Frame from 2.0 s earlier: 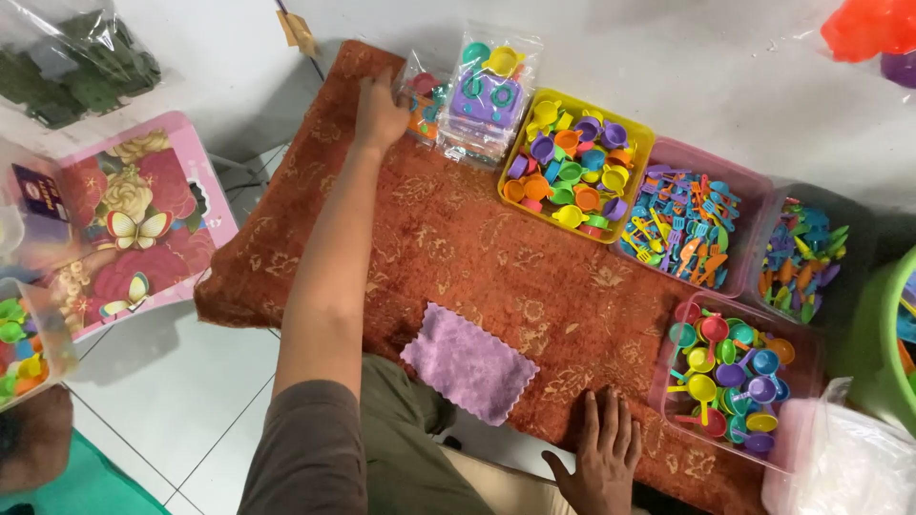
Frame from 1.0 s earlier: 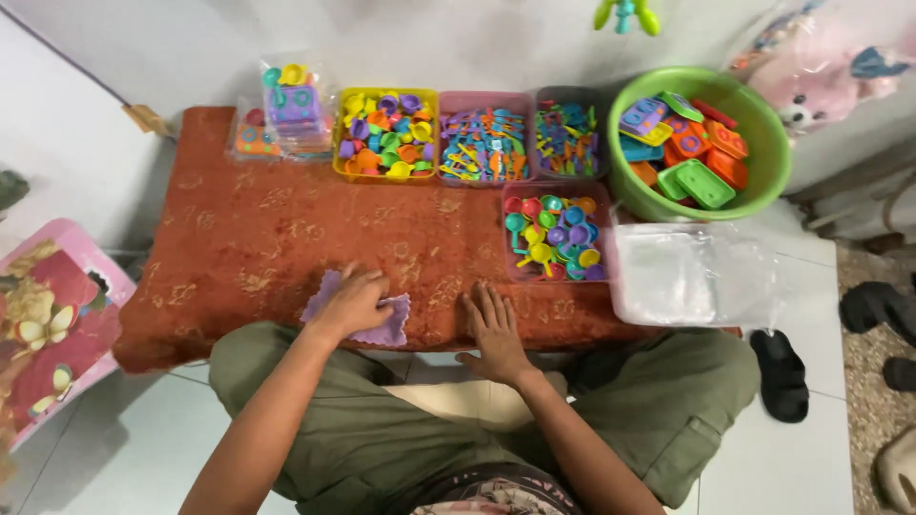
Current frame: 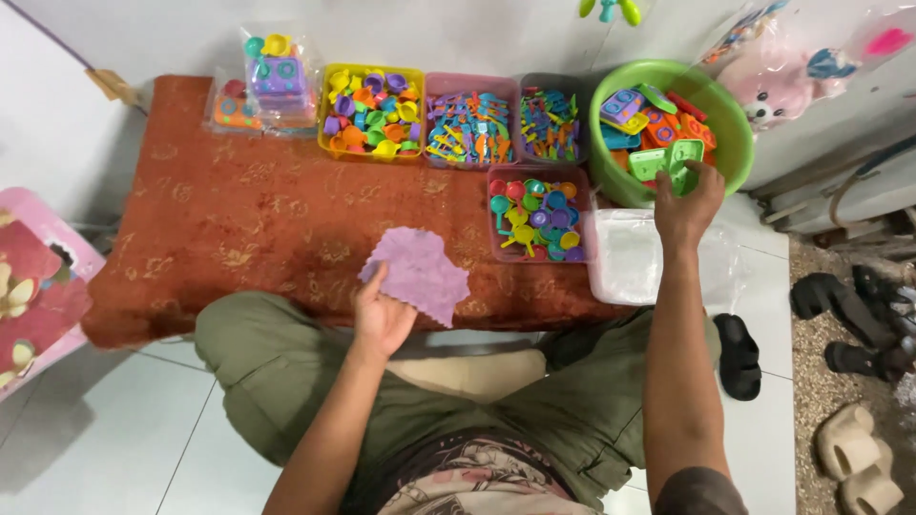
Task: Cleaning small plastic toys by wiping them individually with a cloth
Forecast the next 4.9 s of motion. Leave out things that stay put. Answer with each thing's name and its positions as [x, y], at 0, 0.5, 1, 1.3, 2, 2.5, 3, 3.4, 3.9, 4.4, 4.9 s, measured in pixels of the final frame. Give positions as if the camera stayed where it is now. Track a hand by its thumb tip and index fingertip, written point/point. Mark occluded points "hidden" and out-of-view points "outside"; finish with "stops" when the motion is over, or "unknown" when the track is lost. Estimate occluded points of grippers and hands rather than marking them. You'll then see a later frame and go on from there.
purple cloth with zigzag edges: [417, 273] [435, 288] [426, 310] [453, 331] [473, 348] [461, 305] [468, 340] [463, 341] [461, 352] [465, 359] [455, 362]
green rectangular plastic toy stove: [684, 163] [438, 312] [445, 320] [462, 330] [467, 330] [448, 342] [452, 327] [450, 327] [453, 327] [455, 334] [453, 323]
left hand: [386, 258]/[404, 249] [403, 292]/[438, 282] [436, 300]/[427, 306] [465, 320]/[454, 309] [459, 332]/[461, 296] [450, 310]/[461, 295] [456, 313]/[465, 302] [456, 311]/[465, 302] [453, 310]/[463, 302] [464, 316]/[474, 310] [455, 306]/[467, 308]
right hand: [659, 176]/[688, 164] [429, 332]/[423, 312] [430, 349]/[449, 293] [474, 318]/[471, 319] [467, 324]/[477, 321] [459, 326]/[464, 335] [473, 305]/[469, 316] [463, 312]/[469, 306] [474, 312]/[475, 304] [471, 314]/[473, 305] [467, 322]/[459, 315]

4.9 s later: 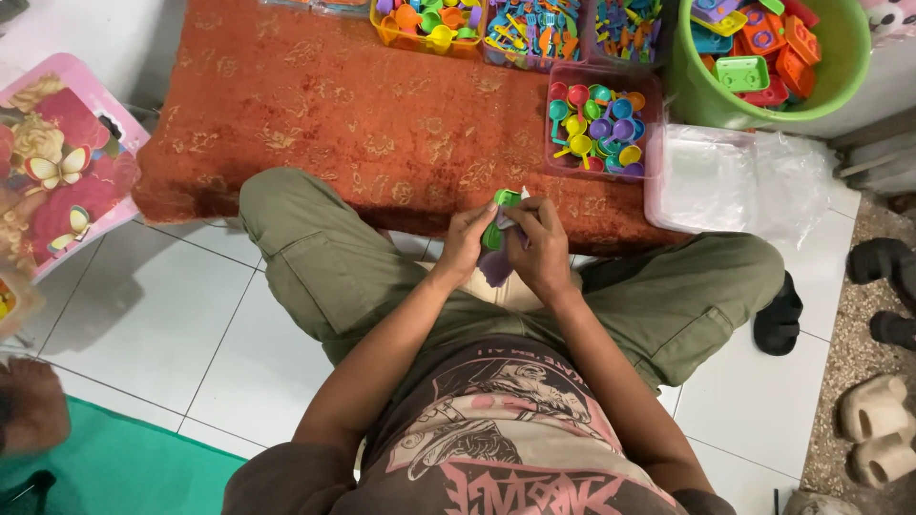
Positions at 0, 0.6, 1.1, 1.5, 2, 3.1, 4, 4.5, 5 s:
purple cloth with zigzag edges: [499, 253] [504, 241] [500, 252] [499, 256] [514, 243] [504, 247] [521, 200] [512, 198] [506, 206]
left hand: [502, 202]/[513, 208] [503, 200]/[513, 203] [507, 202]/[517, 202] [501, 199]/[512, 196] [509, 206]/[520, 205] [502, 203]/[511, 194] [495, 199]/[505, 185] [488, 198]/[492, 180] [481, 193]/[488, 176]
right hand: [512, 221]/[506, 211] [517, 217]/[524, 210] [508, 223]/[508, 216] [508, 223]/[513, 217] [514, 213]/[509, 209] [527, 208]/[528, 204] [509, 213]/[506, 206] [498, 225]/[493, 218] [494, 231]/[486, 228]

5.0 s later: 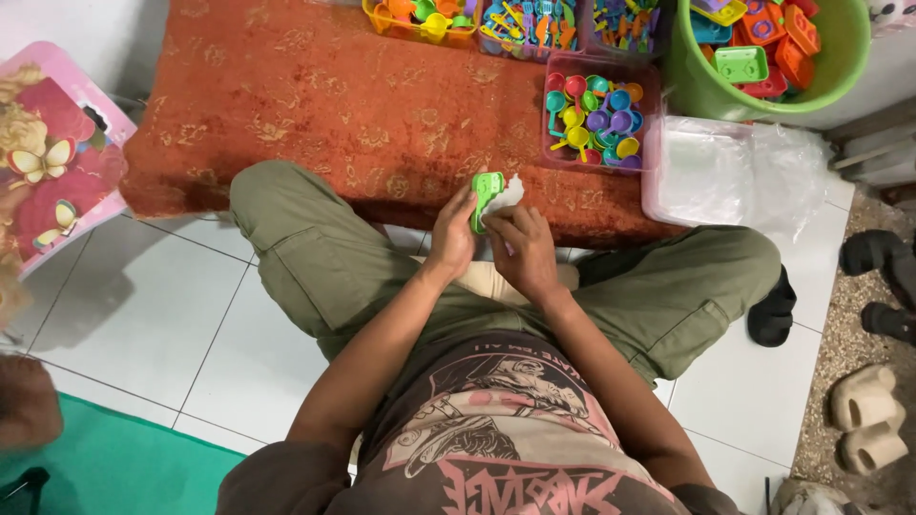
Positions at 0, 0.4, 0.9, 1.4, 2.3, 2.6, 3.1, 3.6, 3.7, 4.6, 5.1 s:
purple cloth with zigzag edges: [504, 200] [503, 229] [508, 197] [512, 199] [507, 195] [505, 209] [503, 200] [493, 225] [488, 239] [493, 227] [496, 212]
left hand: [478, 187]/[485, 169] [485, 193]/[490, 170] [488, 190]/[492, 170] [489, 193]/[495, 176] [493, 198]/[499, 183] [488, 196]/[495, 182] [479, 189]/[484, 177] stops
right hand: [492, 226]/[484, 222] [513, 211]/[507, 214] [493, 216]/[488, 203] [498, 211]/[492, 201] [498, 205]/[495, 194] [496, 215]/[499, 202] [486, 225]/[482, 215] [489, 224]/[485, 211] [492, 219]/[494, 202] [489, 217]/[490, 200] [481, 228]/[479, 209]

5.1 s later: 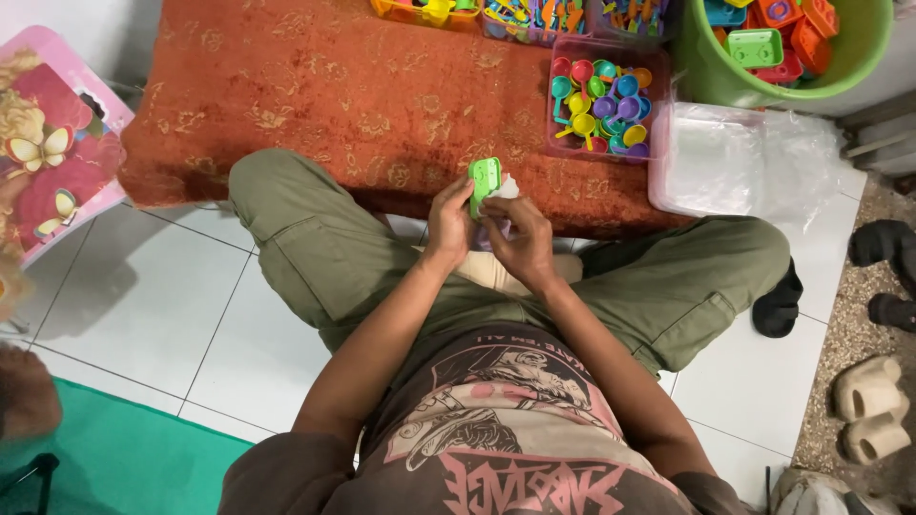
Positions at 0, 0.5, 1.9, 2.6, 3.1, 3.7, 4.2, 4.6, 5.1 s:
purple cloth with zigzag edges: [499, 202] [501, 205] [499, 208] [489, 228] [488, 229] [505, 227] [498, 209] [518, 207] [543, 221]
green rectangular plastic toy stove: [484, 187] [483, 189] [480, 188] [483, 190] [482, 189] [494, 198] [485, 194] [492, 206] [487, 209]
left hand: [480, 176]/[487, 167] [482, 176]/[490, 168] [472, 178]/[480, 166] [478, 179]/[483, 161] [481, 181]/[484, 158] [491, 194]/[495, 164] [477, 195]/[473, 160] [483, 197]/[476, 166] [481, 208]/[470, 171]
right hand: [484, 218]/[482, 199] [487, 214]/[484, 199] [493, 217]/[487, 205] [494, 221]/[486, 206] [488, 215]/[484, 205] [507, 209]/[518, 200] [493, 221]/[499, 194] [511, 214]/[530, 187] [557, 201]/[555, 219]

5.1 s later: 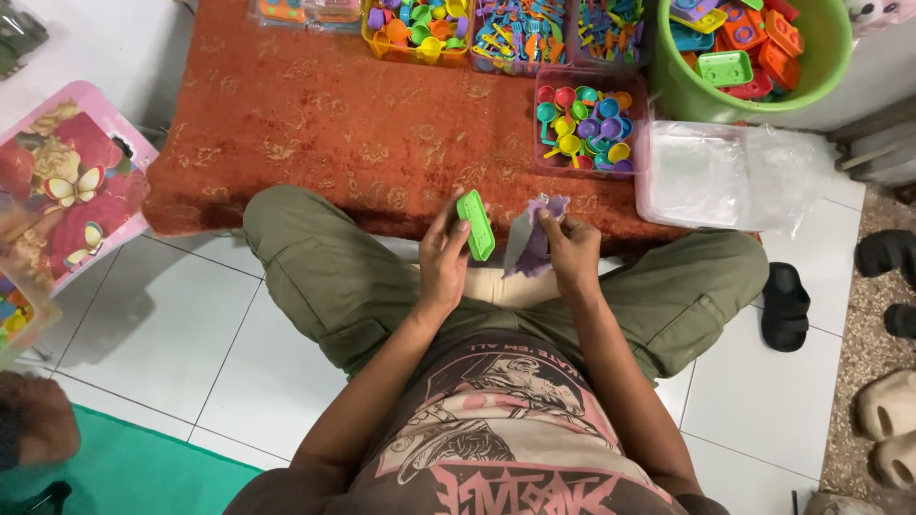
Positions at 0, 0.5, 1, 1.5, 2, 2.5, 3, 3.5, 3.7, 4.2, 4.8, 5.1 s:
purple cloth with zigzag edges: [534, 237] [526, 232] [505, 238] [477, 233] [480, 239] [489, 233] [488, 236] [483, 232] [471, 236] [492, 230] [486, 230] [498, 233]
green rectangular plastic toy stove: [475, 225] [502, 242] [489, 237] [464, 248] [462, 248] [466, 251] [466, 254] [463, 252] [457, 256] [473, 251] stops
left hand: [469, 223]/[459, 190] [501, 243]/[496, 205] [477, 231]/[491, 216] [467, 223]/[486, 220] [456, 217]/[477, 208] [459, 216]/[489, 209] [463, 210]/[492, 221] [459, 217]/[486, 223] [453, 210]/[479, 209] [460, 219]/[490, 211] stops
right hand: [545, 217]/[545, 235] [532, 227]/[536, 236] [500, 249]/[503, 250] [470, 258]/[487, 266] [472, 259]/[484, 264] [485, 248]/[486, 245] [481, 247]/[490, 251] [476, 249]/[483, 245] [466, 260]/[472, 264] [492, 242]/[487, 229] [485, 244]/[484, 235] [501, 238]/[494, 245]

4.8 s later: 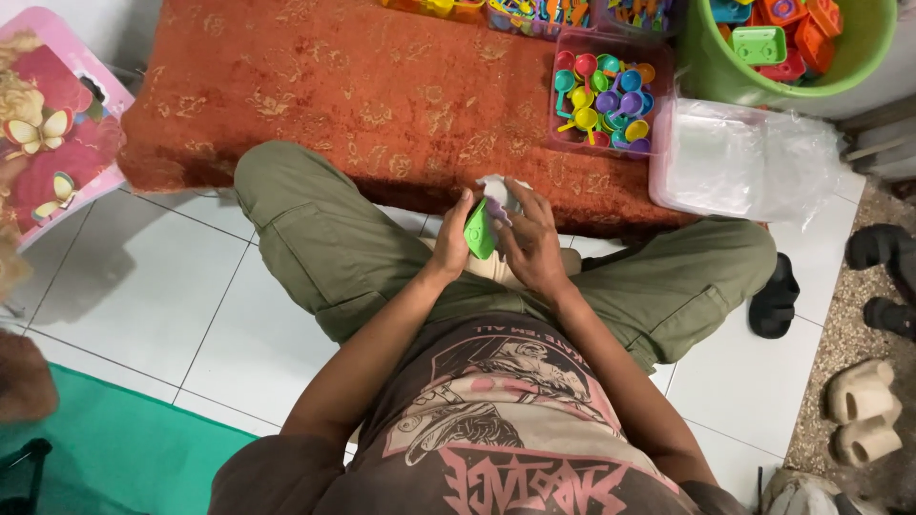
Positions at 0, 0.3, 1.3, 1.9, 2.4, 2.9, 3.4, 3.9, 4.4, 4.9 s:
purple cloth with zigzag edges: [495, 205] [508, 208] [491, 216] [489, 212] [480, 197] [478, 205] [511, 231] [477, 212] [471, 223] [485, 204]
green rectangular plastic toy stove: [479, 229] [485, 227] [471, 216] [467, 215] [460, 214] [458, 215] [469, 201] [465, 195] [463, 199] [466, 206]
left hand: [476, 193]/[507, 189] [471, 192]/[500, 184] [450, 187]/[485, 175] [441, 183]/[483, 173] [434, 180]/[465, 169] [434, 181]/[448, 175] [437, 166]/[477, 153] [440, 170]/[475, 156] [436, 176]/[474, 160] [445, 179]/[482, 165]
right hand: [494, 220]/[492, 210] [511, 214]/[502, 221] [495, 229]/[488, 231] [489, 228]/[476, 212] [490, 231]/[477, 215] [467, 246]/[468, 208] [540, 219]/[524, 210] [472, 242]/[454, 223] [471, 245]/[458, 233] [489, 224]/[478, 209]

